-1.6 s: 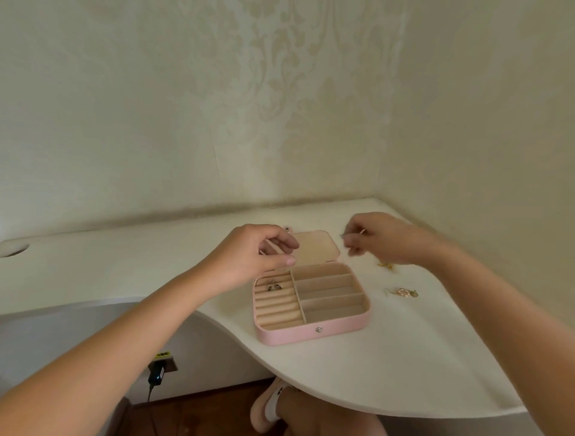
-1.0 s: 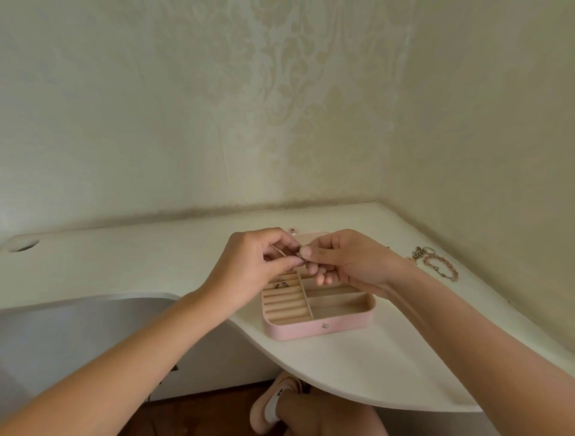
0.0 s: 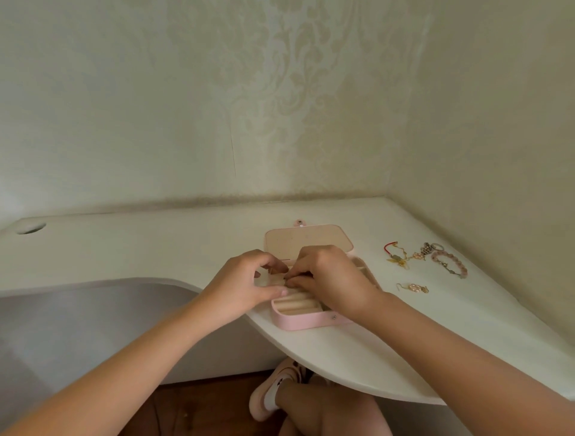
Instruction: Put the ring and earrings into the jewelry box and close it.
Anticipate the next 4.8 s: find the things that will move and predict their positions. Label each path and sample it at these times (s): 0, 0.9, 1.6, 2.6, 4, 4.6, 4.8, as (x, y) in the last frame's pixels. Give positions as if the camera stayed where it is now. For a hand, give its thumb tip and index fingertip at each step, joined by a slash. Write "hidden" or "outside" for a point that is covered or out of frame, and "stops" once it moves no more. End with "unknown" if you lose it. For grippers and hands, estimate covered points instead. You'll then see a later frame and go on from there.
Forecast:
thin silver ring: (438, 246) hidden (294, 281) hidden hidden hidden hidden
rose-gold flower earring: (416, 256) (416, 256) (416, 256) hidden (438, 229) (458, 210) (461, 212)
red cord bracelet: (394, 249) (394, 249) (394, 249) (394, 249) (421, 262) (421, 244) (418, 227)
left hand: (288, 290)/(290, 268) (292, 281)/(301, 278) (294, 287)/(292, 278) (303, 284)/(290, 287) (433, 248)/(433, 242) (409, 265)/(415, 267) (411, 236)/(420, 244)
right hand: (288, 278)/(284, 279) (437, 246)/(443, 249) (294, 285)/(295, 281) (425, 267)/(415, 264) (432, 237)/(433, 235) (451, 214)/(448, 215) (447, 219)/(456, 218)

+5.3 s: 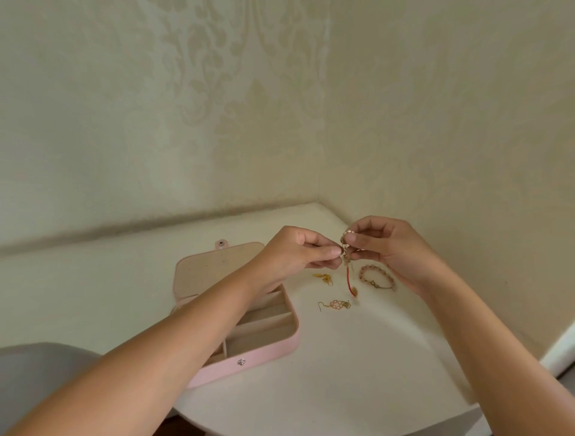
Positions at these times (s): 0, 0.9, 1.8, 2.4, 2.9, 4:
pink jewelry box: (244, 322) (244, 322) (244, 322) (244, 322) (244, 321) (217, 314)
rose-gold flower earring: (347, 237) (336, 246) (346, 243) (259, 238) hidden hidden
red cord bracelet: (349, 274) (333, 276) (315, 287) (307, 295) stops
left hand: (340, 251)/(343, 251) (333, 247)/(328, 242) (324, 268)/(323, 257) (201, 252)/(206, 252) (181, 251)/(199, 249) (182, 236)/(192, 247)
right hand: (345, 240)/(346, 239) (336, 251)/(332, 243) (343, 231)/(340, 231) (252, 227)/(248, 226) (217, 245)/(214, 245) (196, 229)/(194, 232)

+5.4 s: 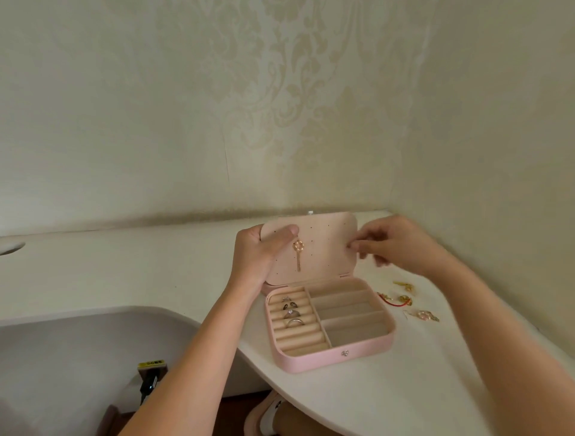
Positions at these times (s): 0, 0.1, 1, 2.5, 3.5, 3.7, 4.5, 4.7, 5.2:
yellow gold dangle earring: (405, 287) (405, 287) (381, 247) (328, 250) (321, 250) (315, 251) stops
left hand: (300, 229)/(294, 238) (297, 229)/(291, 237) (313, 218)/(311, 211) (314, 240)/(321, 232) (316, 242)/(321, 236) (318, 242)/(322, 235) (330, 242)/(329, 240) (329, 244)/(329, 244) (324, 238)/(313, 226)
right hand: (354, 246)/(352, 250) (393, 263)/(395, 262) (389, 240)/(387, 240) (337, 232)/(331, 234) (342, 235)/(325, 227) (340, 235)/(323, 229) (403, 271)/(401, 265) (417, 308)/(417, 298) (406, 320)/(409, 319)

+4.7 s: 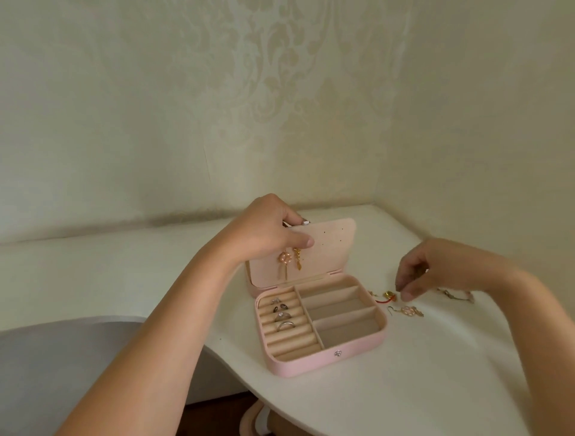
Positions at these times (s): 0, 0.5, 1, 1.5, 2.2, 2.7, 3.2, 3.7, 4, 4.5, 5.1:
pink jewelry box: (314, 307) (313, 304) (313, 303) (313, 304) (313, 302) (312, 304) (298, 306) stops
rose-gold flower earring: (408, 311) (413, 318) (398, 296) (388, 263) (354, 228) (302, 249) (262, 254) (263, 259) (264, 261) (264, 263) (260, 266)
left hand: (310, 243)/(310, 242) (306, 237)/(294, 224) (305, 236)/(295, 218) (301, 237)/(294, 219) (299, 228)/(286, 221) (257, 252)/(257, 250) (250, 248)/(261, 239) (254, 246)/(263, 231) (249, 248)/(269, 234) (257, 249)/(268, 237) (257, 244)/(261, 240)
right hand: (401, 305)/(401, 295) (391, 317)/(395, 316) (393, 285)/(386, 277) (388, 254)/(382, 254) (348, 213)/(347, 212) (294, 234)/(293, 234) (264, 237)/(260, 236) (266, 241)/(266, 244) (264, 243)/(262, 249) stops

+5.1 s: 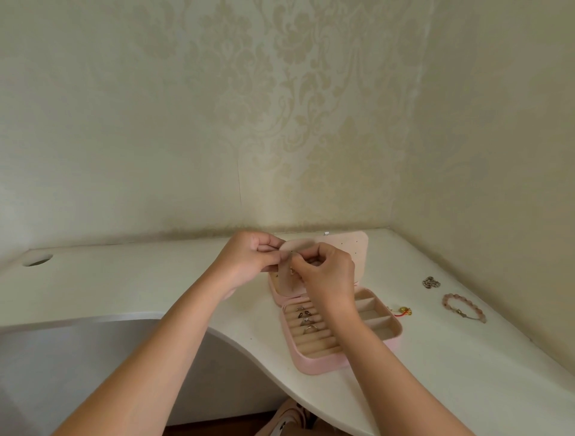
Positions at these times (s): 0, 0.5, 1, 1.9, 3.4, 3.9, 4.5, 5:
pink jewelry box: (321, 313) (319, 314) (334, 312) stops
red cord bracelet: (402, 312) (402, 312) (402, 312) (365, 271) (365, 300) stops
silver chain bracelet: (431, 282) (431, 282) hidden hidden (423, 284) (347, 294) (355, 319) (355, 319)
pink bead bracelet: (464, 307) (464, 307) (464, 307) (464, 307) (464, 307) (464, 307) (464, 307) (449, 308)
left hand: (287, 255)/(291, 252) (294, 270)/(303, 240) (297, 257)/(296, 256) (290, 239)/(282, 265) (290, 260)/(296, 270) (289, 259)/(295, 268) (286, 261)/(289, 275) (284, 260)/(289, 271)
right hand: (291, 255)/(292, 260) (290, 252)/(289, 254) (341, 245)/(336, 250) (374, 271)/(371, 269) (427, 286)/(423, 285) (347, 285)/(340, 284) (388, 286)/(381, 282) (444, 311)/(465, 323)

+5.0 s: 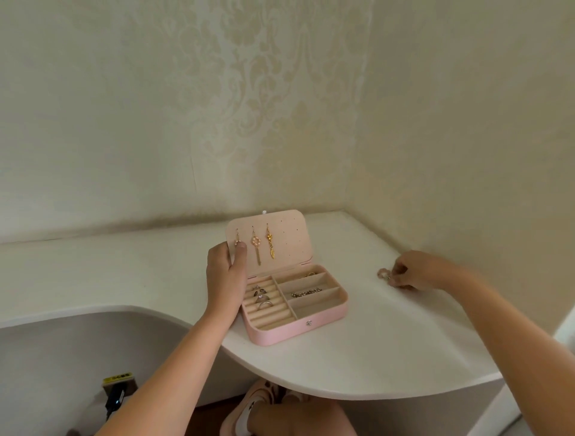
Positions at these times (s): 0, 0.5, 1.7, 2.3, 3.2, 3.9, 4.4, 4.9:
pink jewelry box: (287, 286) (287, 292) (293, 293) (295, 280) (298, 291) (301, 290) (302, 290) (304, 275)
pink bead bracelet: (390, 277) (319, 291) (321, 309) (321, 309) hidden hidden hidden hidden
left hand: (239, 243)/(244, 254) (239, 256)/(244, 262) (233, 267)/(241, 267) (266, 231)/(263, 230) (286, 287)/(267, 254) (293, 332)/(275, 255) (295, 335)/(280, 260) (288, 312)/(288, 237)
right hand: (385, 279)/(402, 287) (321, 279)/(317, 277) (297, 246)/(303, 249) (298, 215)/(302, 204) (309, 275)/(304, 261) (311, 324)/(300, 286) (310, 316)/(294, 282) (334, 312)/(305, 237)

